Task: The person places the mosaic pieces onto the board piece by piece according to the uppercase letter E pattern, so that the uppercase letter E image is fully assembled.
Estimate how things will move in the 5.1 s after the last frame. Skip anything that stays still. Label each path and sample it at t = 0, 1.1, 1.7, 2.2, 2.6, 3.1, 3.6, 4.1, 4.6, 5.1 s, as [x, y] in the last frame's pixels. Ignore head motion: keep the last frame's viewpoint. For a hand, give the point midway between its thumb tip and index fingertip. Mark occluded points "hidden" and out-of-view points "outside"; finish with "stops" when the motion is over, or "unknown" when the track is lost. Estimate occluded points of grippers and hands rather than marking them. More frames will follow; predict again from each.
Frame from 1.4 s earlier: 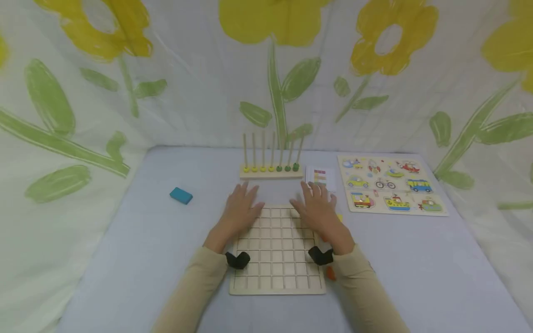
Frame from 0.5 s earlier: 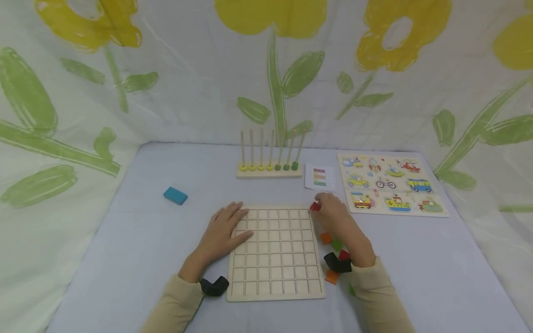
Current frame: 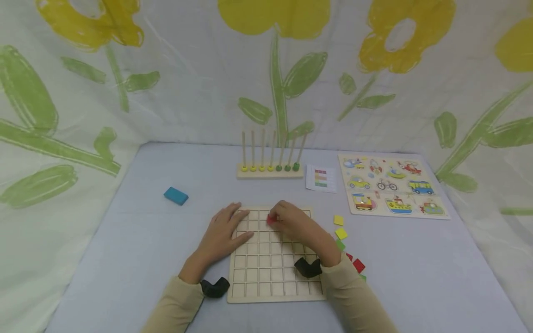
yellow square tile: [339, 220] [339, 220] [339, 220] [339, 220] [337, 219] [333, 217] [304, 218] [284, 222] [275, 224] [274, 224]
right hand: [268, 223] [260, 228] [276, 219] [338, 218] [335, 220] [330, 218] [302, 220] [282, 223] [274, 227] [273, 227]

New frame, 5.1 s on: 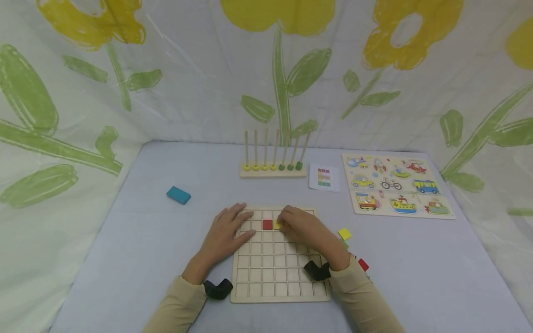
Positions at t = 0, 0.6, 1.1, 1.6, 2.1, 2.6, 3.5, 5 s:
yellow square tile: [345, 234] [344, 233] [343, 233] [339, 228] [314, 225] [293, 224] [288, 224] [289, 224]
right hand: [276, 227] [318, 223] [339, 234] [336, 230] [313, 228] [292, 227] [287, 226] [339, 243]

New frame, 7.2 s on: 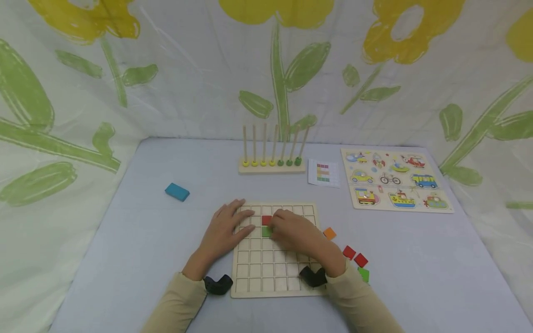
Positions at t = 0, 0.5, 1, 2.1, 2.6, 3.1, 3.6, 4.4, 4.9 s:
orange square tile: [329, 233] [329, 232] [329, 231] [282, 235] [270, 243] stops
right hand: [269, 233] [315, 226] [325, 234] [281, 241] [266, 246] [263, 247] [290, 241] [341, 250] [342, 248]

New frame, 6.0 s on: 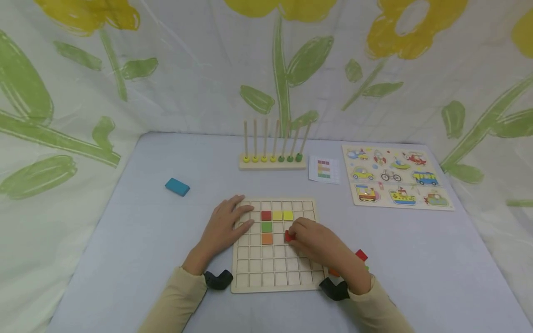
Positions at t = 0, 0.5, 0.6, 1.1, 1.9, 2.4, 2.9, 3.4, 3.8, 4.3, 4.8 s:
red square tile: [289, 237] [279, 238] stops
red square tile: [361, 255] [361, 255] [361, 255] [361, 255] [361, 255] [360, 254] [359, 251] [343, 239] [308, 235] [293, 238] [290, 239]
right hand: [286, 242] [275, 242] [275, 242] [274, 243] [335, 241] [356, 258] [355, 256] [340, 245] [306, 239] [290, 241] [287, 242]

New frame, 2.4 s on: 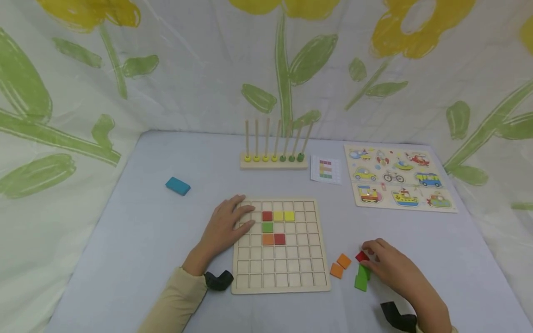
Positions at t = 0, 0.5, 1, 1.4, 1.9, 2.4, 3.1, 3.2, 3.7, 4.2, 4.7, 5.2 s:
red square tile: [362, 256] [361, 253] [345, 241] [310, 237] [294, 240] stops
green square tile: [361, 283] [361, 283] [361, 283] [361, 283] [361, 283] [361, 283] [361, 283] [361, 283] [360, 284] [355, 272] stops
right hand: [357, 260] [357, 258] [341, 246] [307, 240] [291, 243] [288, 243] [303, 247] [314, 249] [352, 279] [352, 270] [355, 265] [359, 265]

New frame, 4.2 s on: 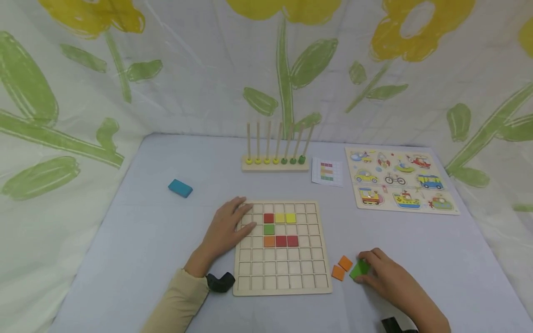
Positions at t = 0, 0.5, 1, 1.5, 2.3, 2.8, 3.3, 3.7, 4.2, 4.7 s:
green square tile: [363, 266] [362, 266] [364, 264] [326, 249] [273, 254] stops
orange square tile: [346, 264] [346, 264] [346, 264] [346, 264] [346, 264] [346, 264] [346, 264] [346, 262] [346, 261] [344, 251]
right hand: [353, 271] [356, 267] [360, 267] [320, 255] [269, 257] [264, 257] [284, 259] [329, 262] [341, 266] [341, 254]

